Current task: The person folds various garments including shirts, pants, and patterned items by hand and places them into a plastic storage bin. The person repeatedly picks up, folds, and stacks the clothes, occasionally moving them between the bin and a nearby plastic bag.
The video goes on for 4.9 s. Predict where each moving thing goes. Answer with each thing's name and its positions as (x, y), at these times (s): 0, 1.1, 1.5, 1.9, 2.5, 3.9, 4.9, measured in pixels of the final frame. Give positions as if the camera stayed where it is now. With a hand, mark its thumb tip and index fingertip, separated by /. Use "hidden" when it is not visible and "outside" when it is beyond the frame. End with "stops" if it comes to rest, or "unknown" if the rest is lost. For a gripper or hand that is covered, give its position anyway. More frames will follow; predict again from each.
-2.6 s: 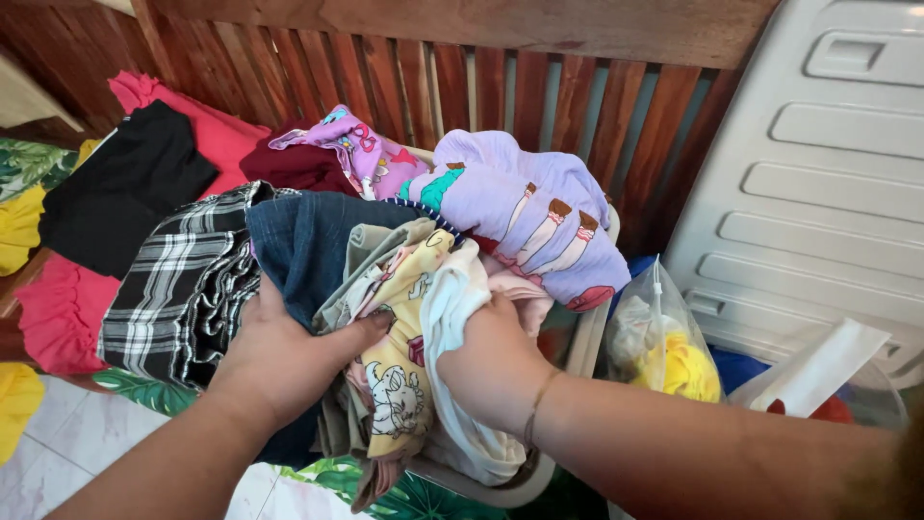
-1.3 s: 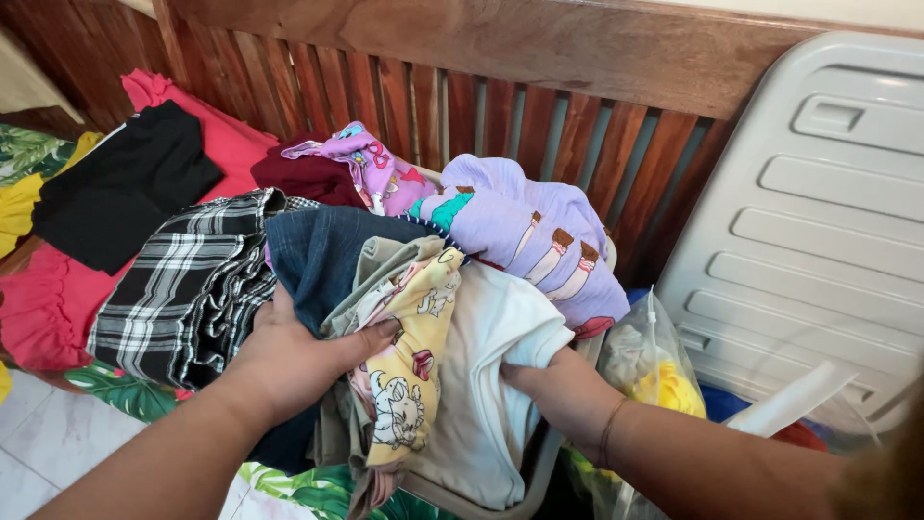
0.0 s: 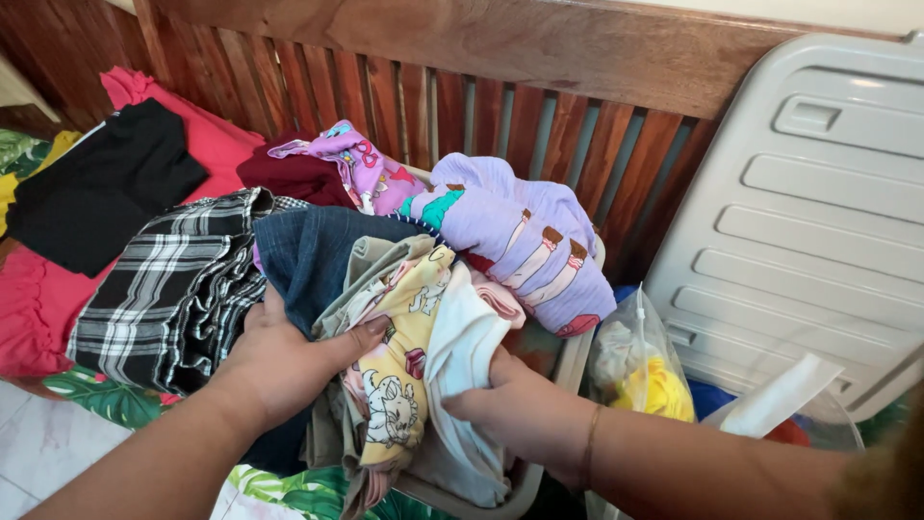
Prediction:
tie-dye garment: (537, 351) hidden hidden (545, 363) (526, 352) hidden outside
navy striped garment: hidden hidden hidden hidden (276, 323) (240, 362) (398, 307)
stack of assorted folded clothes: (383, 332) (390, 332) (388, 329) (397, 328) (437, 320) (382, 308) (477, 299)
left hand: (383, 329)/(279, 283) (386, 328)/(270, 284) (384, 329)/(268, 285) (392, 336)/(270, 281) (493, 382)/(399, 235) (478, 349)/(364, 217) (577, 393)/(570, 374)
right hand: (451, 404)/(455, 351) (506, 308)/(518, 302) (486, 299)/(507, 289) (510, 318)/(532, 313) (506, 362)/(497, 305) unknown

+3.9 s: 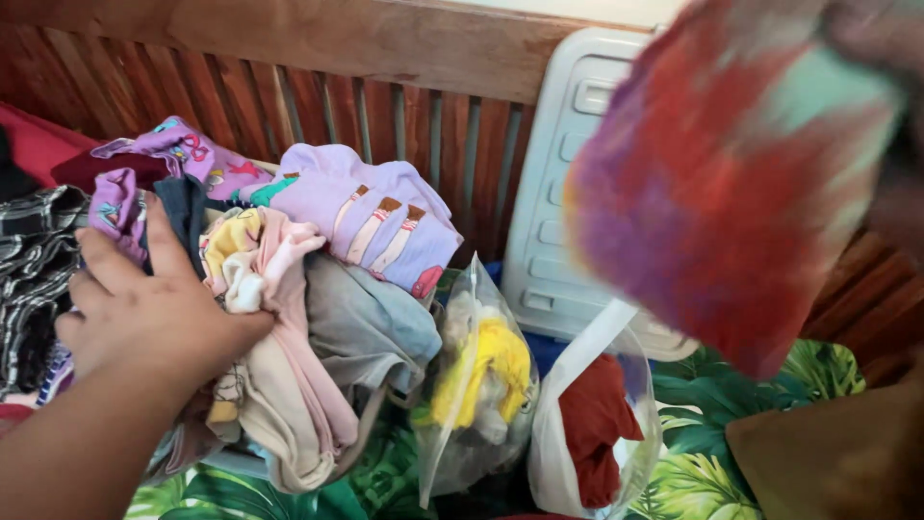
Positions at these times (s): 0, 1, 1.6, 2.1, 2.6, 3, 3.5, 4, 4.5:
tie-dye garment: hidden (807, 283) (598, 261) hidden hidden outside outside outside outside
navy striped garment: (55, 368) (214, 293) stops
stack of assorted folded clothes: (238, 303) (354, 282) (313, 230) stops
left hand: (277, 313)/(141, 198) (401, 349)/(399, 335) (284, 465)/(301, 420) unknown

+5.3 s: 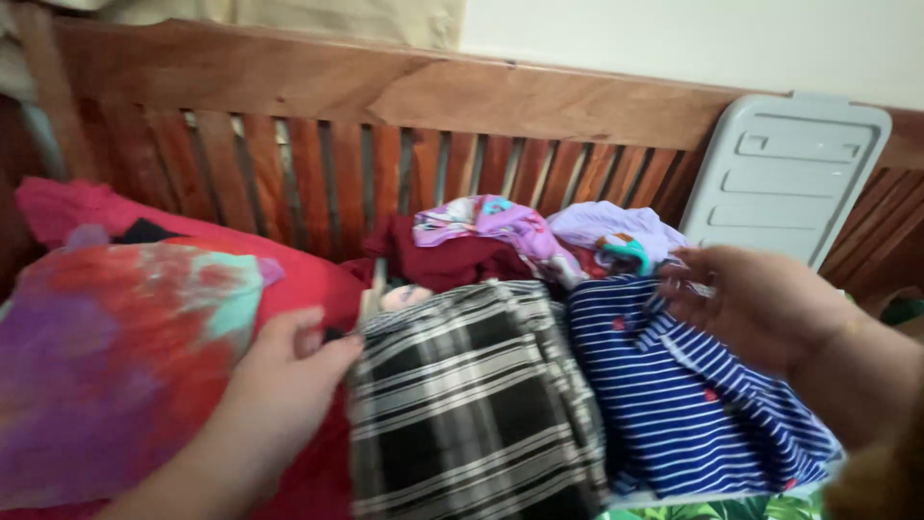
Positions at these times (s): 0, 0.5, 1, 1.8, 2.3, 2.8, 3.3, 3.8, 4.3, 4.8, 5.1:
lavender printed garment: (618, 238) (618, 235) (674, 232) (634, 235) (672, 213) (684, 215) (689, 215) (693, 216) (641, 233) (648, 229) (648, 229)
maroon and purple printed clothes bunch: (469, 246) (469, 246) (469, 246) (469, 246) (469, 246) (469, 246) (469, 246) (469, 246) (469, 246) (442, 265) (475, 247)
left hand: (360, 340)/(329, 319) (576, 379)/(532, 320) (571, 383)/(541, 336) (563, 397)/(525, 353) (557, 389)/(515, 342) (560, 386)/(522, 342) (563, 385)/(521, 344) (561, 386)/(522, 343) (559, 391)/(522, 347) (499, 388)/(480, 347) (432, 427)/(411, 387)
right hand: (679, 263)/(665, 260) (612, 285)/(618, 230) (698, 245)/(683, 248) (578, 288)/(618, 233) (670, 240)/(656, 228) (675, 243)/(672, 245) (676, 246)/(671, 246) (687, 241)/(676, 256) (621, 268)/(613, 260) (493, 293)/(475, 215) (507, 239)/(498, 221)

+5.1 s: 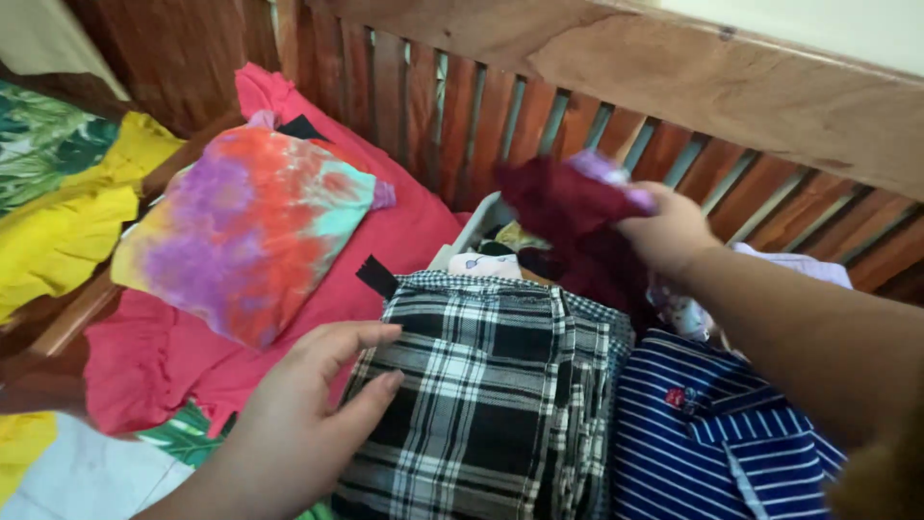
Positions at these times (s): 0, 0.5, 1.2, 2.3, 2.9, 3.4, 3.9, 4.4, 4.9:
black and white plaid garment: (469, 404) (469, 404) (469, 404) (469, 404) (448, 431) (651, 298) outside hidden hidden
maroon and purple printed clothes bunch: (585, 224) (646, 203) (656, 196) (589, 223) stops
left hand: (395, 376)/(399, 329) (460, 278)/(461, 235) (544, 276)/(576, 273) (418, 251)/(403, 243) (348, 419)/(348, 436) (350, 455)/(333, 427) (440, 485)/(439, 421) unknown
right hand: (613, 225)/(614, 200) (671, 212)/(677, 193) (659, 210)/(674, 194) (571, 252)/(567, 219) (479, 490)/(471, 341) (665, 305)/(687, 272) outside outside outside

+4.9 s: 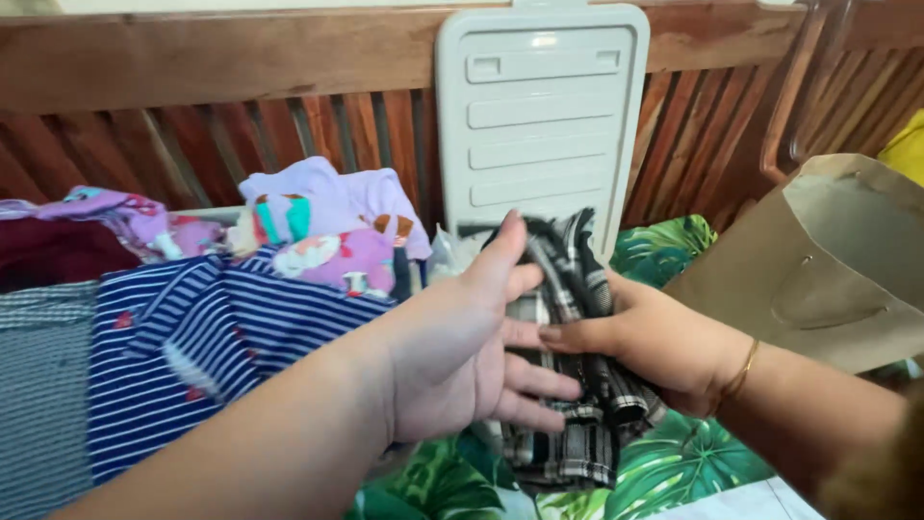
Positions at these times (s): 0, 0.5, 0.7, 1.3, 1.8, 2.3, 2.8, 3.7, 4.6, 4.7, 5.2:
black and white plaid garment: (563, 347) (730, 314) (713, 309) (615, 304) (628, 322) (254, 417) stops
navy striped garment: (217, 339) (217, 339) (217, 339) (217, 339) (217, 339) (217, 339) (243, 367) (293, 212) (286, 319) (300, 288) (361, 179)
stack of assorted folded clothes: (346, 267) (346, 267) (346, 267) (346, 267) (346, 267) (346, 267) (346, 267) (346, 267) (243, 379) (314, 362) (356, 264)
clear plastic bag with white strip: hidden (614, 333) (616, 328) (630, 308) (608, 325) (542, 346) stops
left hand: (513, 218)/(542, 268) (622, 330)/(604, 315) (641, 344)/(631, 335) (657, 367)/(604, 333) (596, 340)/(564, 324) (150, 388)/(102, 370) (91, 408)/(112, 402) (136, 414)/(154, 421) (138, 398)/(161, 399) (113, 390)/(165, 384) (157, 406)/(181, 416)
right hand: (548, 334)/(544, 297) (710, 300)/(683, 287) (689, 305)/(665, 292) (616, 295)/(617, 307) (574, 309)/(573, 295) (389, 259)/(386, 239) (238, 373)/(271, 292) (137, 242)/(174, 173) (216, 510)/(213, 356) (264, 395)/(286, 358) (292, 296)/(304, 269)

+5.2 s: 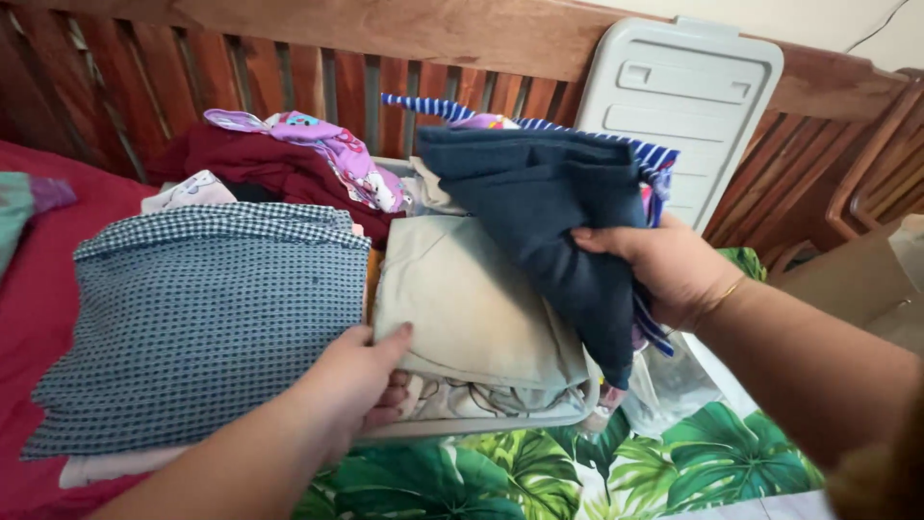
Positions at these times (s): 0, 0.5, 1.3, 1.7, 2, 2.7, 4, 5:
navy striped garment: (621, 152) (549, 187) (519, 196) (620, 201) (608, 199) (638, 200) (663, 196) (656, 194)
stack of assorted folded clothes: (541, 231) (527, 267) (516, 268) (525, 266) (519, 278) (525, 271) (540, 267) (530, 265)
left hand: (410, 325)/(403, 340) (424, 292)/(441, 300) (482, 300)/(508, 296) (433, 383)/(437, 361) (491, 342)/(485, 311) (444, 360)/(432, 355) (514, 337)/(508, 297) (536, 289)/(583, 335)
right hand: (578, 243)/(572, 222) (538, 276)/(556, 258) (530, 310)/(545, 289) (562, 266)/(560, 247) (552, 297)/(548, 273) (560, 279)/(558, 247) (576, 273)/(557, 243) (570, 274)/(552, 243)

